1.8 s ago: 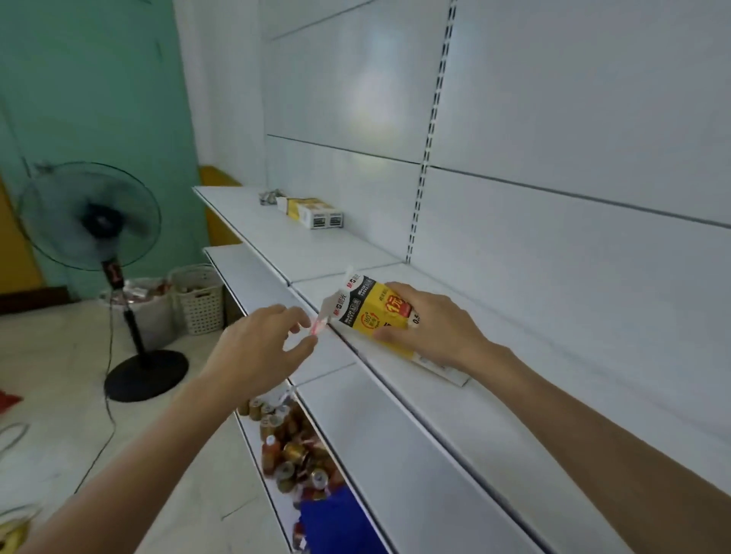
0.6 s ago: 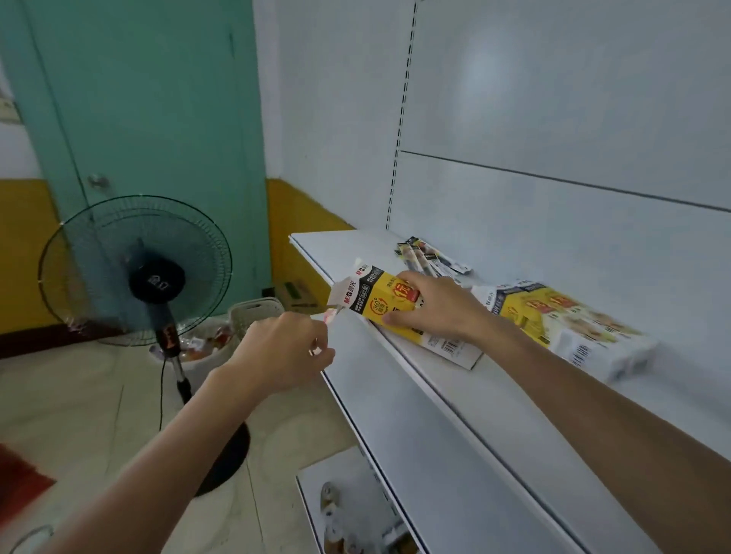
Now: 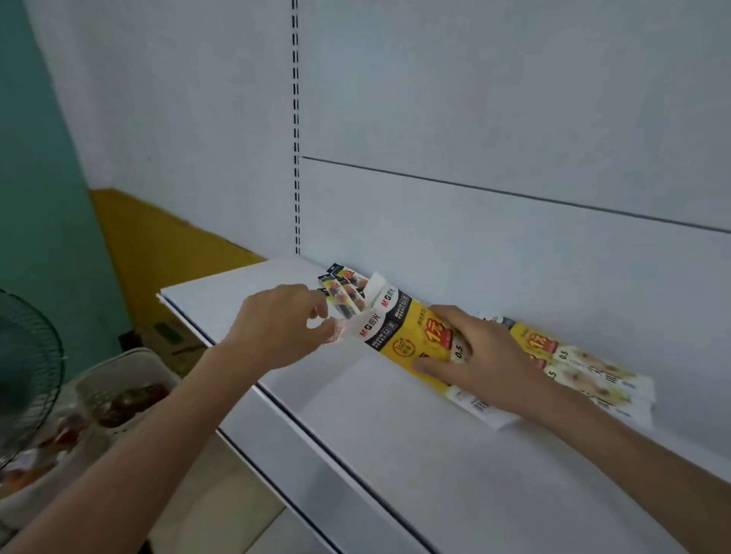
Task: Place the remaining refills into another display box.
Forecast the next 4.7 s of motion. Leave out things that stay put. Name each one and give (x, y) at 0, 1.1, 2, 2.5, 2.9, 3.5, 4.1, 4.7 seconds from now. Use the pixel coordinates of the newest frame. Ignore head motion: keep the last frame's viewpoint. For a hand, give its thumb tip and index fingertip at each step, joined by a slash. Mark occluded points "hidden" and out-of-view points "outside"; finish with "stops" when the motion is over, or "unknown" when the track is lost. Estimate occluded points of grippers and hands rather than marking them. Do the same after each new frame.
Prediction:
yellow and white refill display box: (432, 352) (416, 380) (257, 272) (252, 256) (237, 247) (220, 238) (226, 238) (239, 243)
bunch of packaged pen refills: hidden hidden hidden (347, 293) (343, 287) (300, 99) (261, 163) hidden
bunch of packaged pen refills: hidden hidden hidden hidden hidden (286, 261) (286, 261) (321, 276)
left hand: (341, 313)/(330, 306) (324, 356)/(315, 346) (268, 250)/(241, 212) (270, 245)/(248, 168) (245, 228)/(249, 189) (239, 230)/(238, 182) (253, 230)/(229, 178) (262, 226)/(240, 186)
right hand: (408, 361)/(416, 312) (378, 384)/(405, 322) (247, 288)/(257, 236) (335, 298)/(362, 303) (335, 276)/(340, 282) (289, 117)/(294, 110) (250, 181)/(260, 170) (345, 300)/(354, 291)

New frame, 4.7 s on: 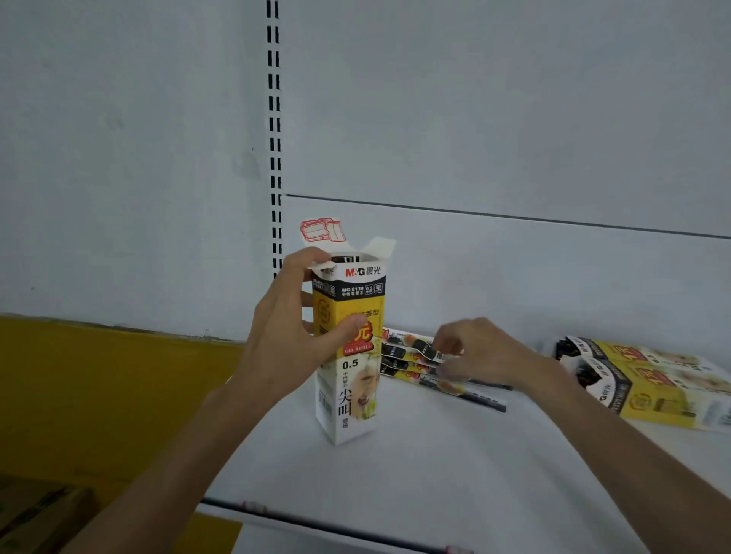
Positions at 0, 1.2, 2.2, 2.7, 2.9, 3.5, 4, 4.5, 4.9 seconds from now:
yellow and white refill display box: (348, 352) (351, 359) (354, 361) (363, 360) (368, 359) (361, 359) (350, 360) (351, 355) (354, 361)
bunch of packaged pen refills: (434, 356) (481, 139) (355, 202) (351, 227) (357, 226) (372, 235) (361, 266) (373, 267) (374, 268)
bunch of packaged pen refills: (445, 387) (445, 387) (445, 387) (445, 387) (445, 387) (445, 387) (445, 387) (415, 364) (442, 300)
left hand: (366, 315)/(335, 263) (368, 330)/(342, 270) (376, 325)/(350, 265) (388, 329)/(371, 268) (396, 329)/(380, 267) (385, 330)/(368, 264) (362, 340)/(332, 267) (363, 332)/(330, 264) (368, 337)/(336, 270)
right hand: (438, 372)/(434, 357) (462, 160)/(450, 145) (357, 232)/(335, 239) (344, 221)/(335, 220) (344, 223)/(336, 197) (359, 210)/(359, 207) (408, 245)/(388, 242) (432, 369)/(433, 376) (423, 279)/(417, 296)

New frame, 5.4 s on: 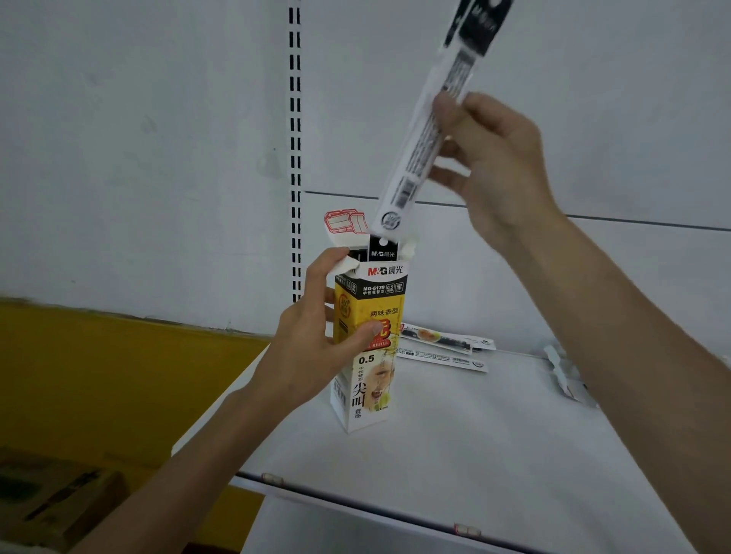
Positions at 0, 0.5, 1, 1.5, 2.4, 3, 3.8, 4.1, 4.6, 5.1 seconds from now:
yellow and white refill display box: (369, 345) (366, 345) (363, 347) (368, 344) (371, 344) (379, 341) (380, 340) (381, 339) (378, 339) (384, 341)
bunch of packaged pen refills: (437, 120) (382, 228) (373, 247) (384, 245) (390, 245) hidden hidden hidden hidden hidden
bunch of packaged pen refills: (441, 356) (441, 356) (441, 356) (424, 352) (476, 179) (405, 177) (393, 240) hidden hidden hidden
single packaged pen refill: (450, 337) (450, 337) (450, 337) (450, 337) (450, 337) (450, 337) (450, 337) (450, 337) (433, 338) (491, 182)
left hand: (383, 324)/(354, 256) (383, 321)/(355, 256) (378, 324)/(348, 261) (380, 321)/(352, 259) (386, 320)/(357, 258) (396, 318)/(365, 250) (396, 317)/(366, 250) (397, 316)/(365, 248) (392, 315)/(365, 253) (400, 324)/(373, 252)
right hand: (435, 103)/(428, 113) (382, 206)/(373, 201) (423, 301)/(421, 295) (431, 358)/(421, 348) (456, 195)/(458, 185) (385, 213)/(381, 197) (387, 239)/(379, 234) (388, 232)/(377, 264) (435, 348)/(429, 325) (484, 195)/(486, 200)

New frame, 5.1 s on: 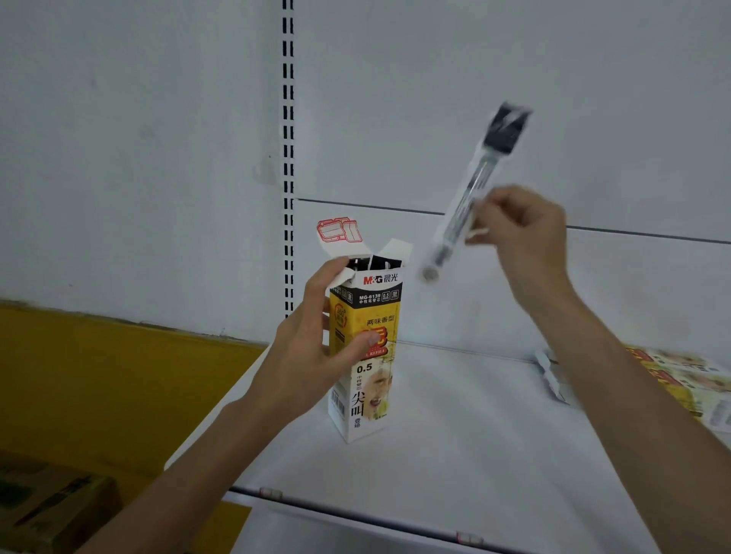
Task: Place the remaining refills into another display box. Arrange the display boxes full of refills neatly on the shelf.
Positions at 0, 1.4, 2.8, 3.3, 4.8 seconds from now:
yellow and white refill display box: (363, 354) (396, 358) outside outside outside
single packaged pen refill: (474, 192) (393, 245) hidden hidden hidden
left hand: (382, 336)/(353, 261) (410, 336)/(376, 268) outside outside (669, 434)/(640, 378)
right hand: (472, 205)/(473, 210) (397, 257)/(402, 265) outside outside outside

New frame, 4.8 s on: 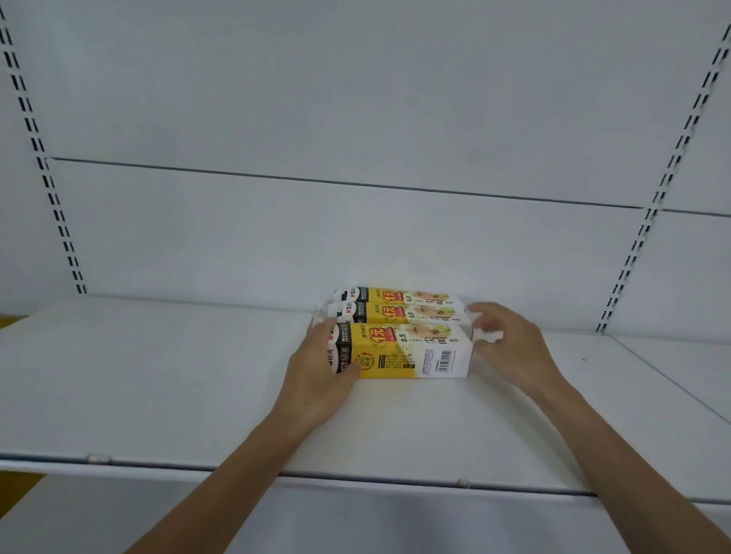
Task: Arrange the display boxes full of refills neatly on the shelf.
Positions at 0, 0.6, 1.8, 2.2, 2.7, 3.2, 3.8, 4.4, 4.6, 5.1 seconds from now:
yellow and white refill display box: (400, 351) (386, 356) (396, 358) (396, 358) (396, 358) (396, 358) (396, 358) (381, 327) (382, 324) (390, 321)
yellow and white refill display box: (397, 312) (441, 299) (364, 341) (364, 338) (363, 339) (366, 343) (388, 390) (379, 362) (379, 360) (387, 359)
left hand: (356, 356)/(346, 312) (335, 358)/(324, 322) (385, 330)/(345, 235) (383, 333)/(351, 251) (383, 336)/(348, 253) (387, 317)/(368, 227) (340, 343)/(297, 325) (359, 378)/(342, 331) (357, 374)/(339, 330) (363, 363)/(342, 312)
right hand: (465, 339)/(460, 306) (481, 339)/(489, 298) (385, 241)/(386, 236) (381, 237)/(368, 227) (370, 234)/(354, 230) (379, 272)/(363, 237) (431, 399)/(424, 354) (412, 371)/(423, 325) (410, 363)/(420, 336) (430, 327)/(445, 290)

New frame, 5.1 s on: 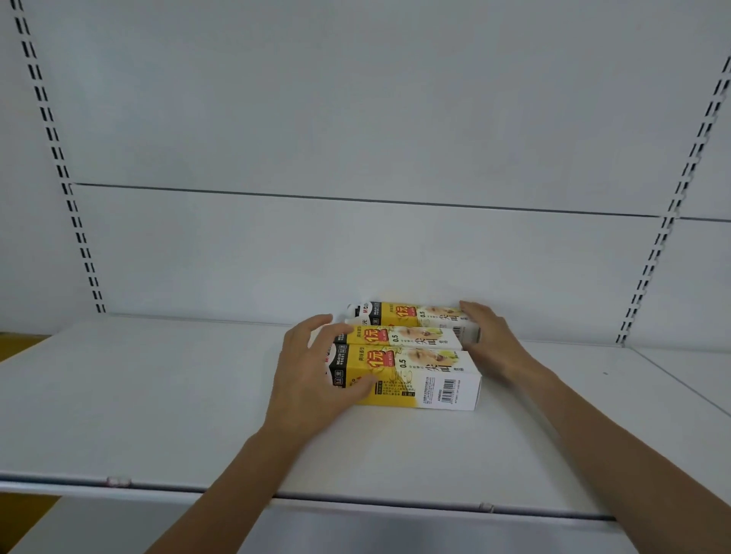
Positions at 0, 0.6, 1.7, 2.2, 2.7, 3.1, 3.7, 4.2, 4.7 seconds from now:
yellow and white refill display box: (397, 336) (397, 336) (397, 336) (397, 336) (397, 336) (397, 336) (396, 318) (390, 307) (380, 307)
yellow and white refill display box: (402, 376) (407, 380) (418, 388) (418, 388) (418, 388) (405, 361) (392, 335) (388, 327) (383, 327)
yellow and white refill display box: (411, 316) (471, 281) (404, 371) (378, 375) (377, 390) (398, 410) (411, 376) (397, 356) (384, 357)
left hand: (378, 380)/(355, 328) (390, 346)/(373, 316) (420, 326)/(385, 255) (406, 342)/(350, 242) (406, 335)/(379, 252) (362, 353)/(313, 321) (358, 402)/(325, 312) (347, 392)/(325, 316) (348, 392)/(321, 317)
right hand: (443, 342)/(457, 303) (487, 337)/(522, 301) (406, 269)/(384, 271) (393, 251)/(376, 241) (394, 289)/(369, 256) (420, 431)/(415, 366) (434, 401)/(452, 318) (427, 392)/(435, 323) (423, 386)/(435, 323)

